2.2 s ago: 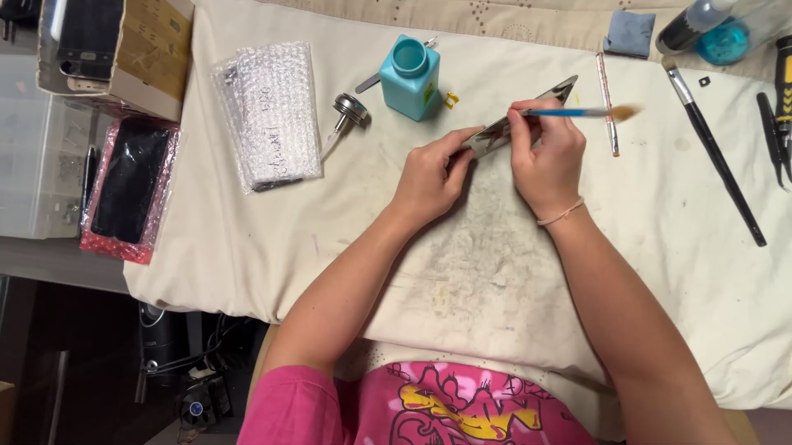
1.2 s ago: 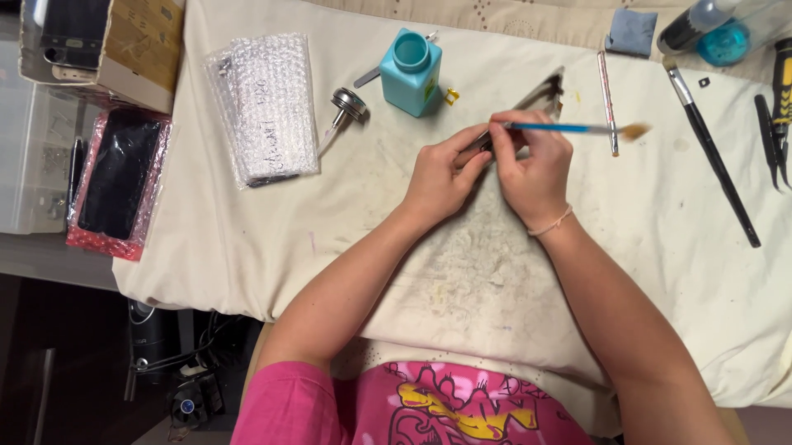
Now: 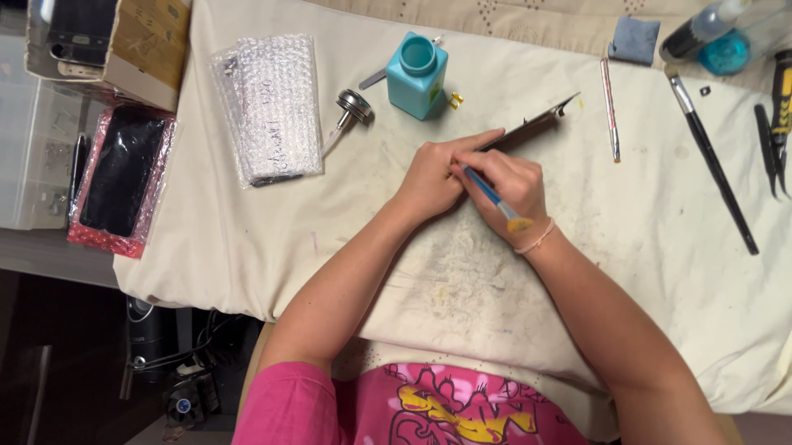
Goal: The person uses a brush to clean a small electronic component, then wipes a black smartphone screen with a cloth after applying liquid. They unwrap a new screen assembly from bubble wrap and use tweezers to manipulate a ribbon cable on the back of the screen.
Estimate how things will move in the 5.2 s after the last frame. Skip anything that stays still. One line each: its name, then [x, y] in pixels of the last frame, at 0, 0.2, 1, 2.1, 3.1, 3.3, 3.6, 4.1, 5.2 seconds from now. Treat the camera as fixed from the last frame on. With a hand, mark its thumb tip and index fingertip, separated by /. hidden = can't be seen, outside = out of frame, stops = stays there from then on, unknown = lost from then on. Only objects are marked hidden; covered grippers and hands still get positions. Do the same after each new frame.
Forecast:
black smartphone screen: [516, 131] [517, 132] [514, 126] [512, 131] [512, 130] [502, 139] [516, 128] stops
blue double-ended brush: [490, 194] [467, 208] [536, 191] [670, 92] [633, 129] [542, 111] [507, 155] [464, 225] [586, 89]
right hand: [457, 166]/[457, 159] [463, 166]/[457, 164] [491, 144]/[488, 137] [587, 89]/[579, 91] [553, 106]/[548, 102] [512, 131]/[508, 128] [481, 150]/[482, 144] [454, 169]/[444, 165] [554, 98]/[553, 105]

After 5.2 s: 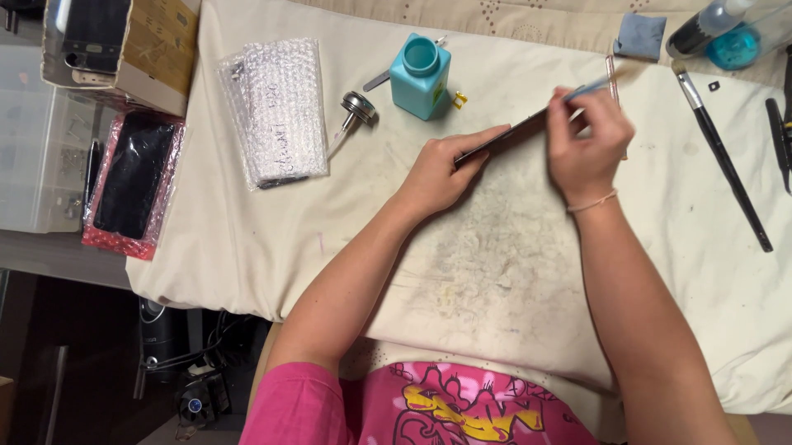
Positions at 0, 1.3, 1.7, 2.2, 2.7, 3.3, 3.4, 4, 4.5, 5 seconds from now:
blue double-ended brush: [592, 85] [597, 106] [522, 193] [505, 200] [556, 199] [637, 145] [646, 141] [687, 108] [620, 141] [530, 205]
right hand: [559, 95]/[558, 103] [524, 117]/[523, 114] [466, 159]/[470, 150] [465, 163]/[458, 155] [486, 151]/[482, 148] [559, 107]/[552, 102] [557, 112]/[551, 109] [590, 87]/[589, 85] [547, 108]/[541, 97] [476, 155]/[471, 147]

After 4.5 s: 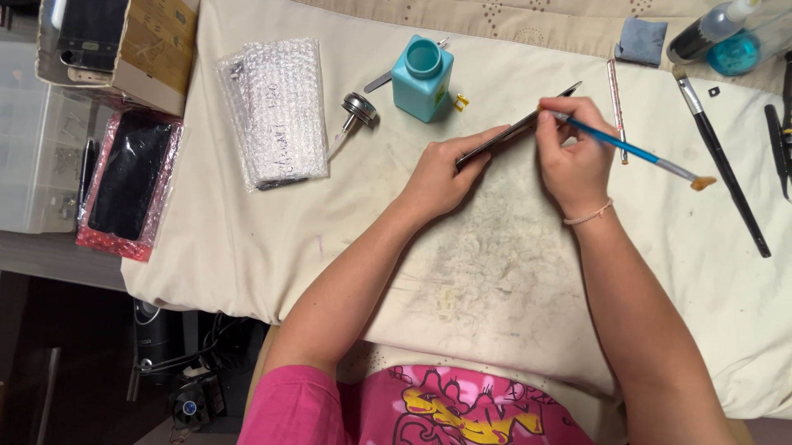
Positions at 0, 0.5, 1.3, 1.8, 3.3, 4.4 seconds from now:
black smartphone screen: [517, 127] [520, 127] [529, 135] [500, 168] [506, 162] [500, 171]
blue double-ended brush: [622, 146] [532, 209] [538, 235] [637, 216] [631, 218] [591, 255]
left hand: [486, 152]/[510, 122] [484, 156]/[507, 128] [484, 167]/[487, 157] [491, 168]/[497, 160] [494, 170]/[515, 139] [492, 168]/[514, 142]
right hand: [549, 112]/[543, 101] [478, 159]/[473, 150] [473, 172]/[472, 163] [549, 151]/[547, 136] [491, 181]/[487, 176] [511, 163]/[509, 158]

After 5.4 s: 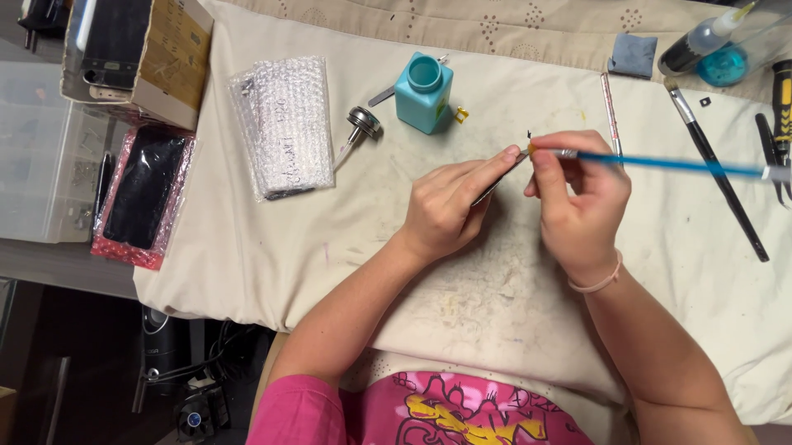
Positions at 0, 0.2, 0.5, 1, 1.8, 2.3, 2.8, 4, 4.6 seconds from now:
blue double-ended brush: [668, 164] [632, 227] [632, 227] [526, 296] [615, 232] [673, 120] [632, 226] [572, 272] [631, 230]
left hand: [487, 176]/[516, 153] [489, 175]/[515, 156] [494, 175]/[515, 156] [502, 183]/[514, 153] [490, 174]/[516, 152] [489, 174]/[521, 154] [488, 172]/[515, 153] [498, 182]/[516, 151] [492, 175]/[515, 154]
right hand: [542, 145]/[538, 141] [517, 164]/[519, 155] [503, 178]/[500, 170] [479, 201]/[469, 194] [532, 153]/[529, 143] [551, 141]/[545, 134] [532, 157]/[530, 148] [485, 192]/[481, 185] [511, 168]/[510, 160]

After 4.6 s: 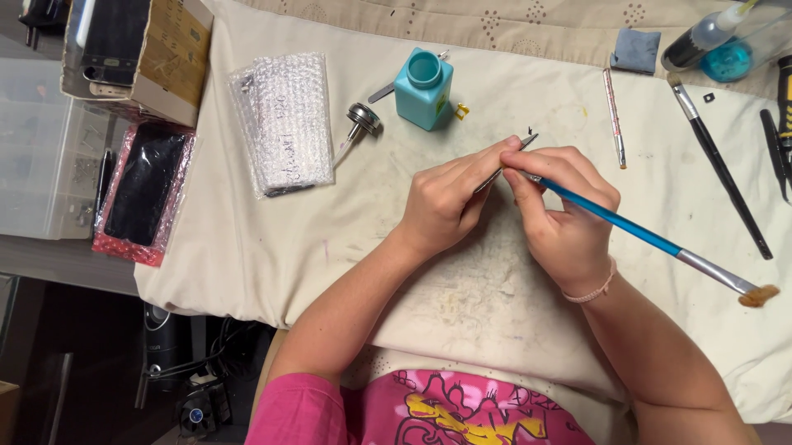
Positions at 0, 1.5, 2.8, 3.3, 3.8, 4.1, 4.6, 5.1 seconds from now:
black smartphone screen: [497, 172] [497, 175] [522, 196] [515, 173] stops
blue double-ended brush: [629, 225] [644, 215] outside [774, 176] [743, 162] stops
clear spray bottle with blue liquid: [751, 38] [751, 38] [751, 38] [751, 38] [751, 38] outside [589, 240] [573, 238]
left hand: [490, 171]/[513, 149] [490, 170]/[513, 150] [534, 232]/[537, 236] [508, 247]/[517, 181] [499, 235]/[510, 168] [500, 238]/[511, 171] [500, 238]/[500, 158] [505, 235]/[482, 150]
right hand: [510, 163]/[508, 156] [508, 170]/[504, 165] outside outside/[778, 84] unknown

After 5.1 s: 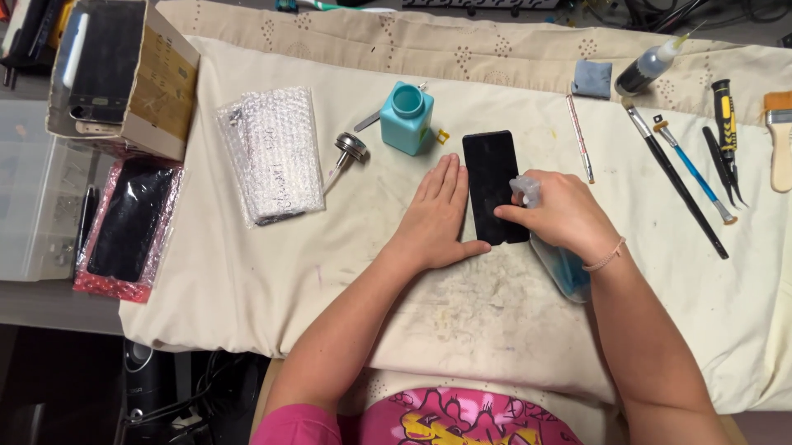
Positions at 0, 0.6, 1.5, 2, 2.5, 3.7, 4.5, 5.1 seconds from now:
clear spray bottle with blue liquid: [556, 247] [554, 250] [556, 249] [555, 251] [576, 215] [668, 152] stops
small blue-grey cloth: [592, 79] [592, 79] [592, 79] [592, 79] [592, 79] [592, 79] [540, 150] [505, 198]
right hand: [496, 211]/[516, 204] [506, 202]/[518, 206] [500, 206]/[522, 203] [495, 210]/[521, 209] [539, 157]/[549, 155] [672, 87]/outside unknown

